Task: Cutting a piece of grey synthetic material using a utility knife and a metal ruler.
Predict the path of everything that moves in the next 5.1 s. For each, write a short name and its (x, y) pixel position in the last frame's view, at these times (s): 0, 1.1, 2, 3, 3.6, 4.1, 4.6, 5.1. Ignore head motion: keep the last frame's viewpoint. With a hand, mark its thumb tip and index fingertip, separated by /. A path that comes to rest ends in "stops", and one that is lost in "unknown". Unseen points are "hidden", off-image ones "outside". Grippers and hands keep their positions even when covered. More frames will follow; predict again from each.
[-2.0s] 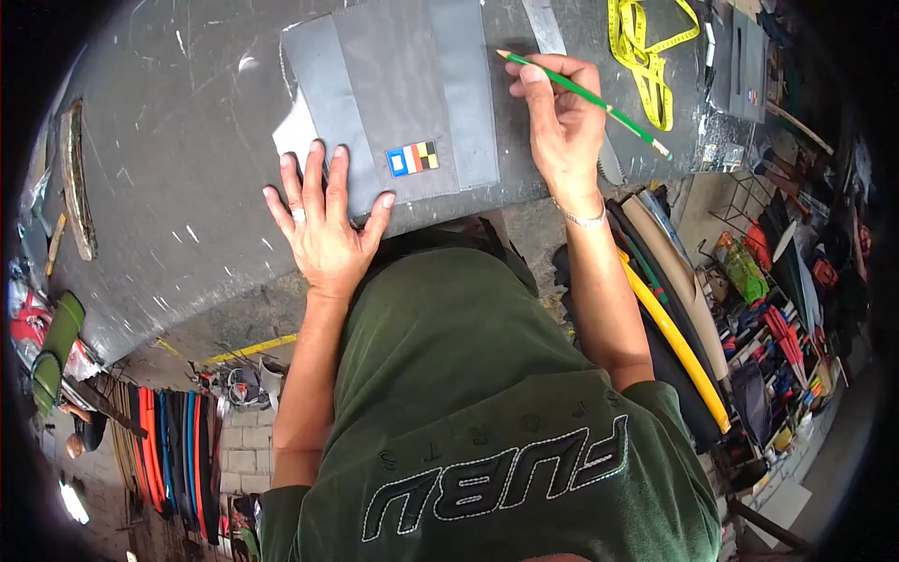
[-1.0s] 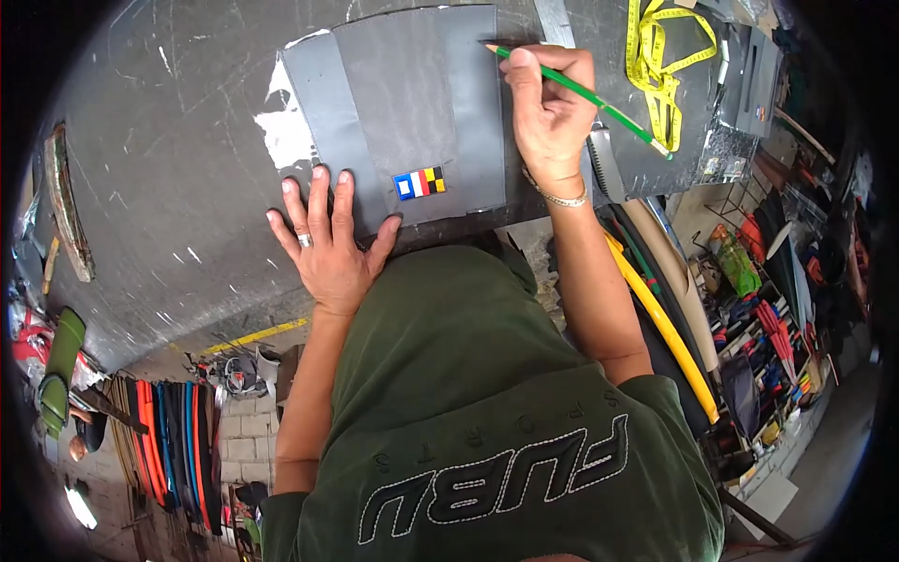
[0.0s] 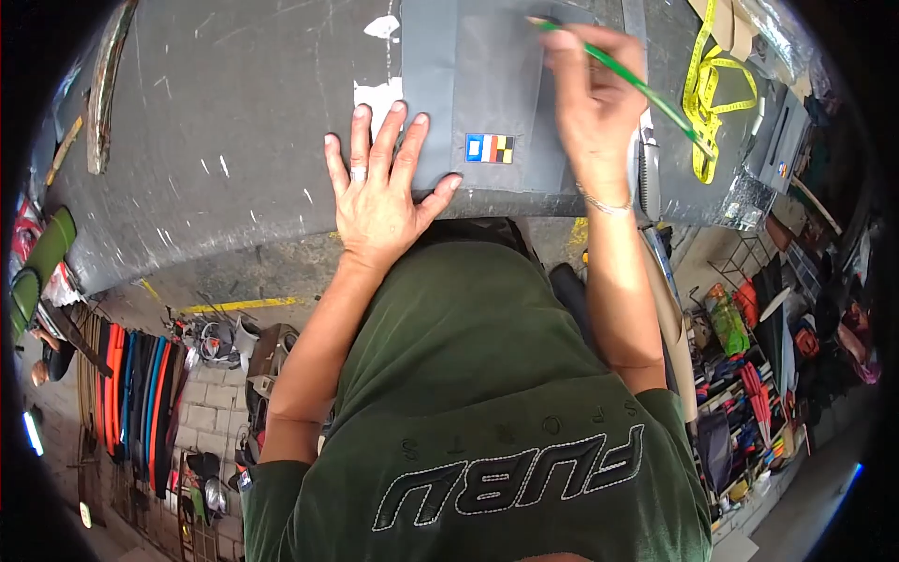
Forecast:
green pencil: (628, 77) (516, 42) (539, 140) (515, 198) (502, 204) (645, 178) (703, 154) (710, 171)
grey material piece with flag patch: (497, 87) (474, 105) (493, 90) (493, 90) (493, 90) (493, 90) (493, 90) (509, 85)
left hand: (459, 178)/(426, 117) (464, 178)/(419, 115) (396, 155)/(376, 106) (397, 145)/(375, 102) unknown
right hand: (561, 37)/(574, 33) (458, 26)/(471, 25) (485, 106)/(497, 93) (462, 161)/(474, 150) (458, 164)/(468, 154) (627, 138)/(614, 112) (695, 159)/(711, 154) (641, 174)/(663, 159)

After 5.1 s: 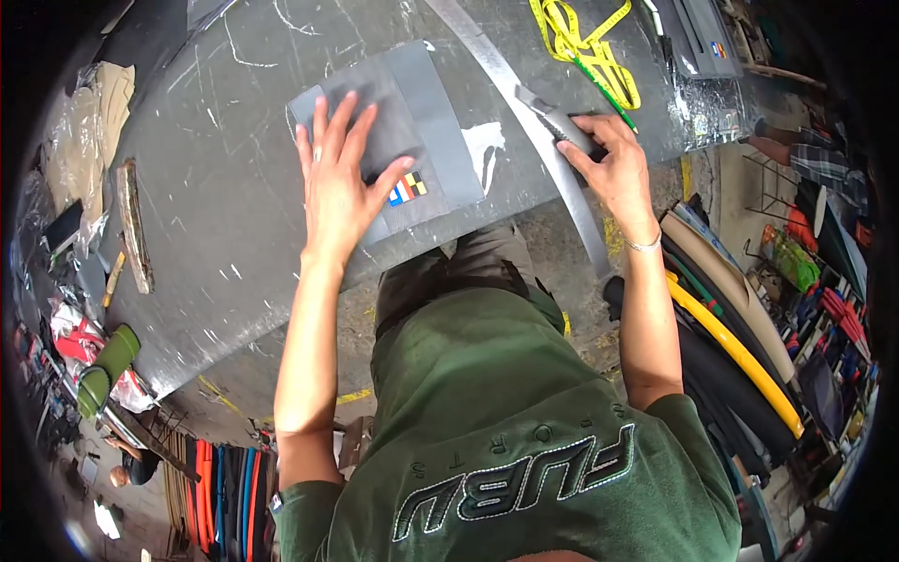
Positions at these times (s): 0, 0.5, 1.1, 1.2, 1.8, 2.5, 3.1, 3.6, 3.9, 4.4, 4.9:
grey material piece with flag patch: (393, 140) (422, 128) (418, 131) (419, 132) (417, 146) stops
long metal ruler: (523, 110) (523, 110) (547, 85) (537, 90) (469, 151) (470, 151) (476, 163) stops
grey utility knife: (559, 124) (615, 199) (632, 213) (616, 222) (534, 230) (534, 215) (539, 208) (535, 203) stops
left hand: (409, 158)/(373, 105) (458, 140)/(404, 75) (456, 138)/(405, 71) (443, 127)/(403, 71) (444, 112)/(417, 61) (447, 117)/(416, 62) (453, 131)/(413, 59) stops
right hand: (571, 146)/(582, 121) (603, 200)/(611, 199) (616, 200)/(632, 220) (596, 212)/(613, 235) (515, 229)/(528, 246) (513, 216)/(518, 229) (512, 211)/(518, 228) (509, 207)/(514, 221) stops

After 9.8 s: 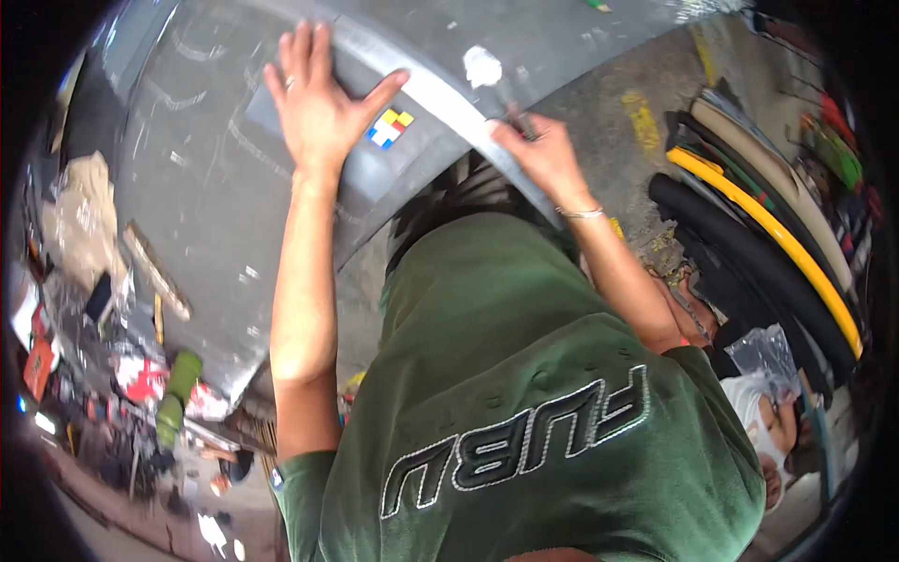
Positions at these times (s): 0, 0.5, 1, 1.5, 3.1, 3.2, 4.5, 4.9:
long metal ruler: (441, 98) (425, 89) (428, 108) stops
grey utility knife: (520, 122) (651, 167) (639, 211) (579, 238) (589, 230) (591, 229) (594, 261) (633, 221)
clear plastic bag with writing: (766, 361) (766, 361) (766, 361) (766, 361) (766, 361) (766, 361) outside outside
left hand: (408, 75)/(329, 25) (384, 73)/(316, 28) outside outside unknown
right hand: (493, 128)/(503, 133) (636, 157)/(634, 170) (628, 206)/(624, 222) (573, 251)/(573, 252) (582, 243)/(586, 250) (583, 239)/(587, 246) (581, 257)/(578, 259) (619, 213)/(615, 216)

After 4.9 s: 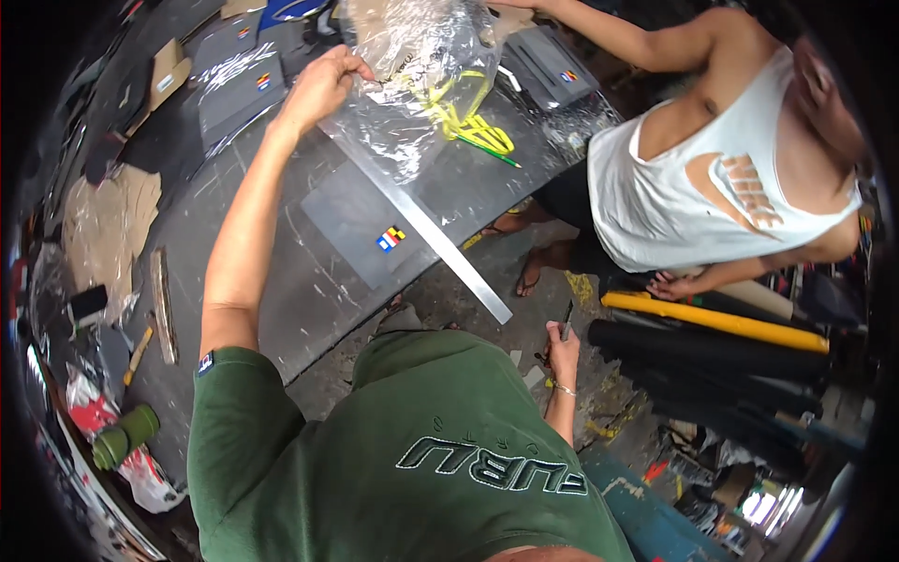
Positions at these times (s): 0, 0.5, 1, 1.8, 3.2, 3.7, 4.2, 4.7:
grey utility knife: (566, 327) (559, 309) (561, 307) (497, 204) hidden hidden hidden hidden
clear plastic bag with writing: (414, 87) (405, 91) (409, 102) (425, 134) (488, 198) (468, 268) (440, 317) (402, 332)
left hand: (350, 79)/(371, 72) (280, 82)/(307, 70) (290, 73)/(324, 48) (311, 126)/(343, 99) (467, 314)/(461, 246) (428, 366)/(407, 338) (379, 415)/(354, 386) (324, 437)/(300, 409)
right hand: (553, 323)/(552, 328) (548, 303)/(546, 309) (548, 302)/(547, 310) (493, 218)/(507, 200) (593, 382)/(574, 372) (573, 333)/(586, 296) (471, 389)/(472, 376) (349, 381)/(356, 377)

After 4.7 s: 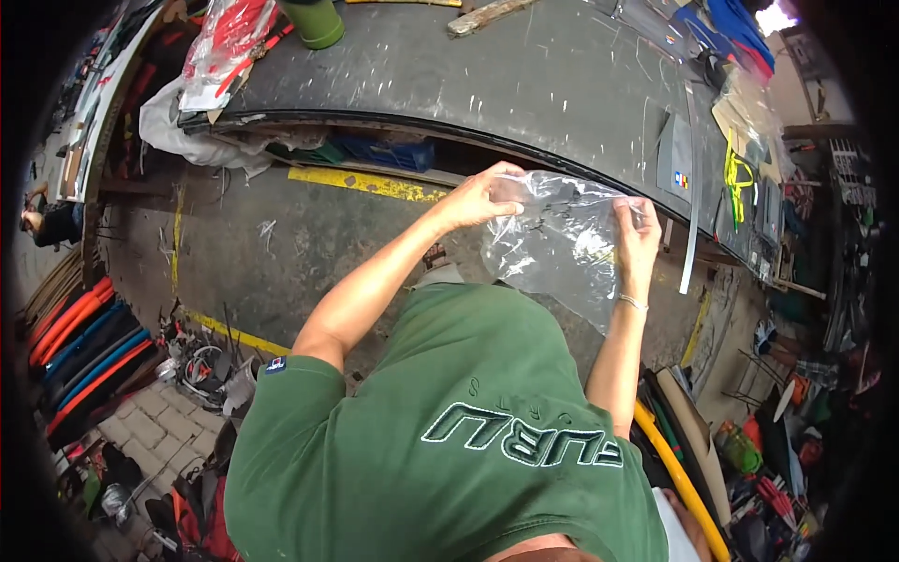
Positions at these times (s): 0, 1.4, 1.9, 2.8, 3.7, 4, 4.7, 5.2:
left hand: (529, 211)/(529, 174) (394, 156)/(387, 141) (390, 155)/(390, 141) (372, 187)/(366, 172) (372, 188)/(365, 175) (374, 194)/(369, 181) (374, 163)/(369, 152) (375, 251)/(372, 247)
right hand: (624, 200)/(624, 205) (518, 195)/(556, 160) (495, 188)/(547, 166) (498, 188)/(551, 171) (498, 188)/(549, 166) (498, 187)/(546, 163) (496, 184)/(543, 161) (499, 187)/(535, 158)

